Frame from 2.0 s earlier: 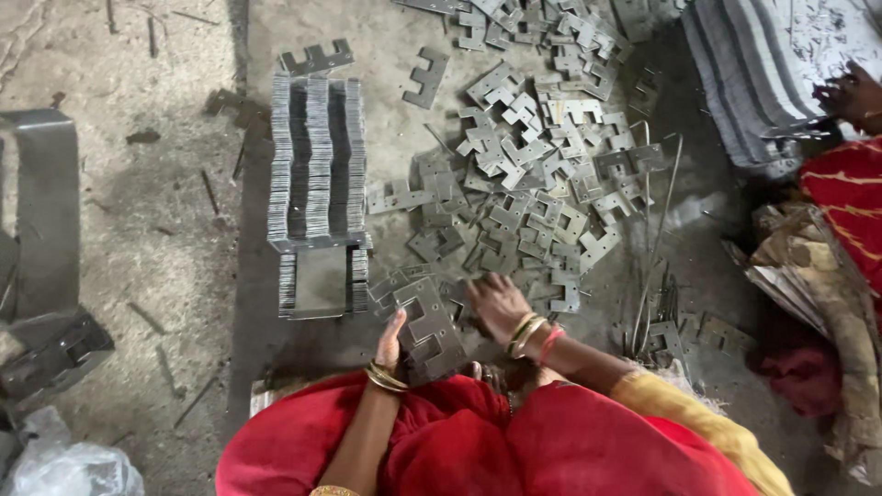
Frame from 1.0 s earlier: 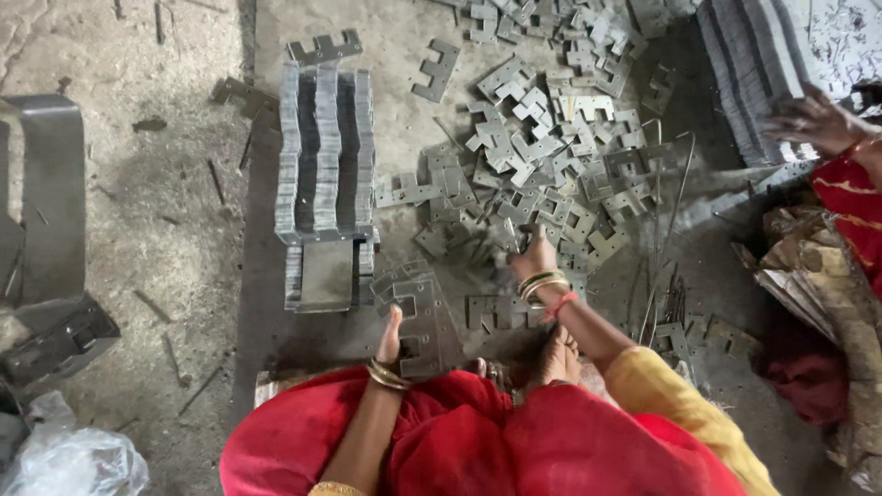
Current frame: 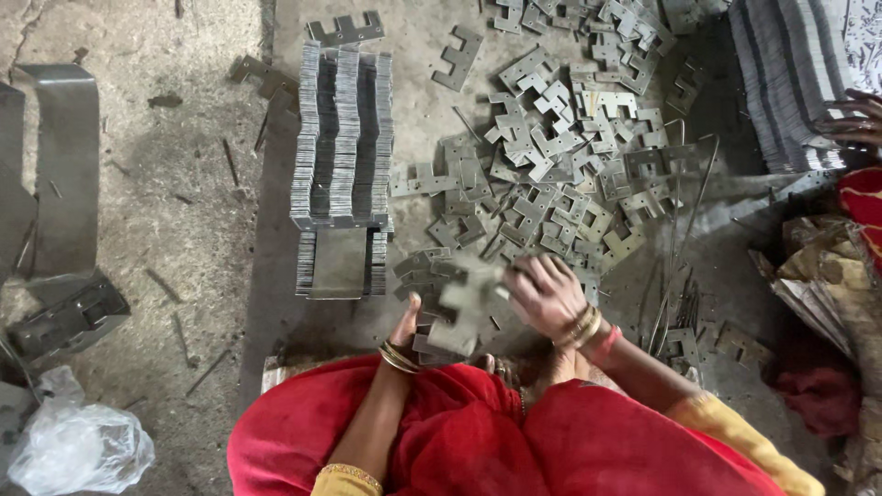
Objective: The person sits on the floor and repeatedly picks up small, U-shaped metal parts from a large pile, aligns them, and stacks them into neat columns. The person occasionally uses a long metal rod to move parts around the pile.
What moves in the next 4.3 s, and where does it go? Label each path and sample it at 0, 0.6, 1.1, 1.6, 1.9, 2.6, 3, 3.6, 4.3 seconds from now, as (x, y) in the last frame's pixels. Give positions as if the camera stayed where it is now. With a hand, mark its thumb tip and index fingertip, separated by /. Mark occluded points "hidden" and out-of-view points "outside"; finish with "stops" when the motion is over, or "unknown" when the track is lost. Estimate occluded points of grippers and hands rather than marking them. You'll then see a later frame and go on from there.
bunch of notched metal plates: (438, 311) (440, 306) (441, 305) (444, 305) (439, 308) (439, 311) (440, 308) (363, 242) (347, 247)
left hand: (413, 291)/(447, 294) (412, 288)/(448, 293) (412, 288)/(447, 293) (412, 292)/(456, 293) (416, 297)/(442, 298) (414, 299)/(450, 298) (430, 301)/(436, 271) (324, 212)/(283, 164) (246, 224)/(274, 202)
right hand: (516, 284)/(508, 268) (519, 279)/(517, 264) (590, 271)/(617, 257) (507, 284)/(492, 279) (561, 225)/(569, 213) (511, 280)/(510, 267) (459, 301)/(464, 239) (395, 258)/(432, 183) (381, 278)/(418, 211)

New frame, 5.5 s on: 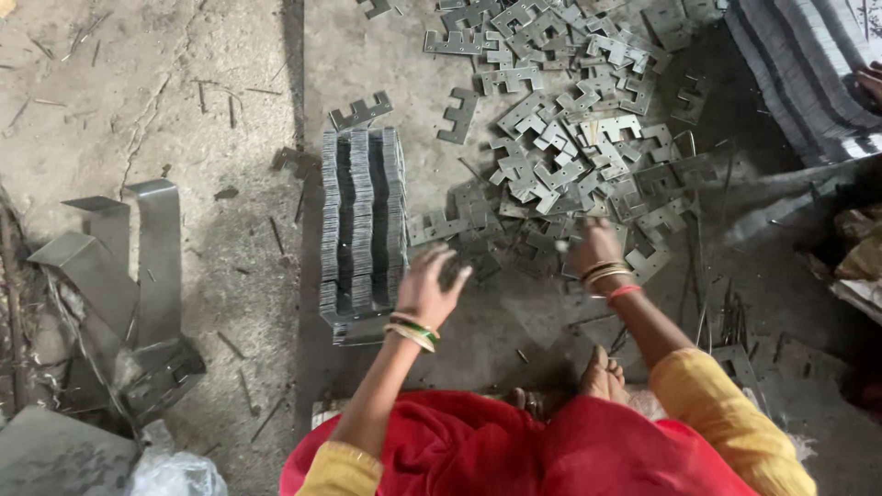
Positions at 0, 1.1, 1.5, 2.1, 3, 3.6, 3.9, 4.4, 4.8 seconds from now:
bunch of notched metal plates: hidden (478, 273) (456, 335) (459, 316) (471, 343) (470, 354) (470, 352) (472, 363) (469, 362)
left hand: (461, 265)/(444, 247) (488, 297)/(464, 265) (466, 341)/(464, 328) (466, 321)/(457, 303) (444, 307)/(440, 306) (445, 311)/(459, 311) (442, 316)/(454, 316) (452, 322)/(459, 319) (442, 311)/(465, 318)
right hand: (576, 248)/(584, 233) (532, 265)/(527, 230) (577, 228)/(593, 210) (567, 251)/(576, 225) (500, 304)/(495, 290) (535, 286)/(534, 256) (517, 306)/(520, 272) (553, 256)/(543, 241) (587, 233)/(570, 214)

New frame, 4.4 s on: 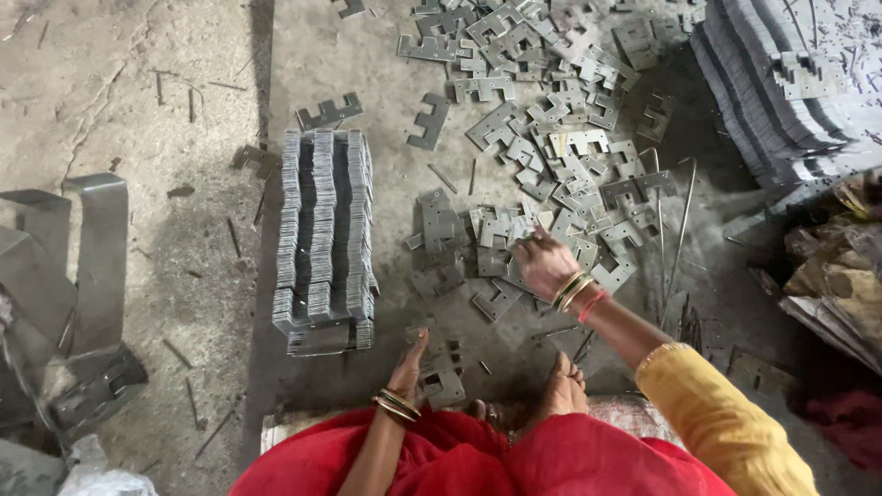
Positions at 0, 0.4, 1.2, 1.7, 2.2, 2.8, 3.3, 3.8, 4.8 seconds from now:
bunch of notched metal plates: (441, 375) (437, 374) (433, 357) (433, 350) (437, 358) (432, 355) stops
left hand: (420, 333)/(428, 329) (410, 323)/(434, 328) (408, 322)/(435, 326) (432, 336)/(443, 329) (415, 324)/(444, 326) (420, 343)/(430, 336) (410, 334)/(438, 336) (386, 323)/(435, 324) (376, 329)/(419, 317)
right hand: (522, 265)/(512, 250) (556, 243)/(539, 223) (521, 246)/(503, 218) (524, 257)/(519, 225) (499, 302)/(477, 286) (518, 269)/(503, 249) (507, 274)/(484, 258) (500, 291)/(470, 289) (476, 307)/(448, 299)

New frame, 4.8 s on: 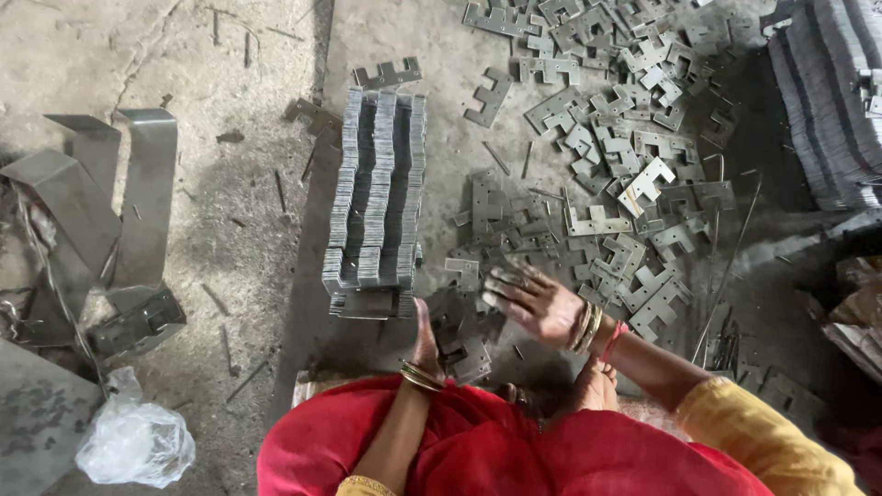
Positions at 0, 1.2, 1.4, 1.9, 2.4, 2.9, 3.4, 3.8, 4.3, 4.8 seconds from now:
left hand: (413, 303)/(454, 298) (449, 312)/(455, 309) (451, 313)/(456, 315) (447, 318)/(467, 324) (446, 317)/(462, 318) (448, 314)/(459, 320) (448, 304)/(458, 304) (464, 320)/(461, 321) (460, 318)/(466, 319) (456, 313)/(461, 311)
right hand: (522, 295)/(496, 284) (534, 301)/(544, 273) (533, 296)/(538, 270) (501, 219)/(512, 189) (500, 219)/(508, 201) (521, 262)/(499, 245) (542, 261)/(533, 237) (543, 258)/(567, 229) (538, 255)/(537, 234) (662, 295)/(677, 294)

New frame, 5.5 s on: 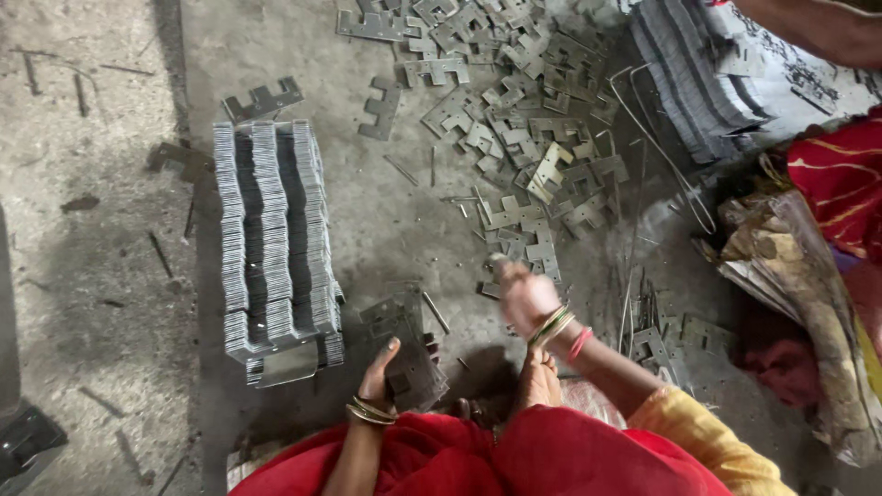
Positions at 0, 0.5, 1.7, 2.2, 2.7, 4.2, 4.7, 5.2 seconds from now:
right hand: (510, 291)/(505, 269) (530, 247)/(555, 229) (498, 269)/(525, 246) (501, 280)/(509, 249) (471, 286)/(476, 251) (520, 268)/(542, 235) (557, 281)/(560, 264) (488, 368)/(481, 359)

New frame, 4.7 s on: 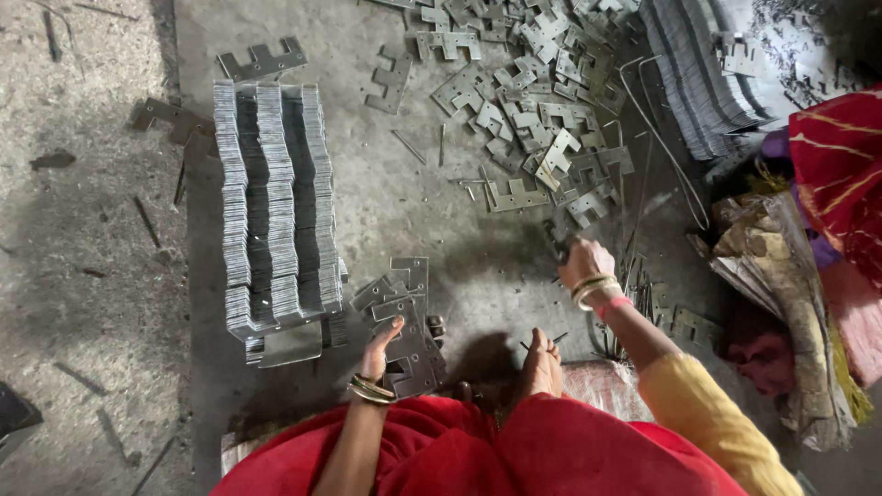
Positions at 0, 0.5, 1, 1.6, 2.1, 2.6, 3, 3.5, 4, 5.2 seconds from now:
bunch of notched metal plates: (405, 335) (404, 337) (397, 335) (398, 336) (409, 339) (410, 330) (398, 335) (464, 316) (416, 315) (415, 313)
E-shaped metal plate: hidden (652, 340) (613, 290) (570, 284) (433, 337) (441, 310) hidden hidden hidden hidden
left hand: (394, 323)/(405, 318) (389, 330)/(396, 321) (381, 326)/(390, 318) (387, 330)/(400, 319) (407, 338)/(413, 322) (398, 334)/(408, 328) (391, 334)/(397, 326) (435, 325)/(439, 311) (369, 292)/(372, 287) (249, 338)/(176, 307)
right hand: (560, 265)/(564, 248) (486, 349)/(478, 339) (608, 286)/(611, 277) (567, 287)/(575, 278) (474, 344)/(469, 311) (463, 328)/(457, 302) (456, 346)/(445, 312) (466, 351)/(484, 274) (446, 331)/(449, 286) (431, 327)/(430, 288)

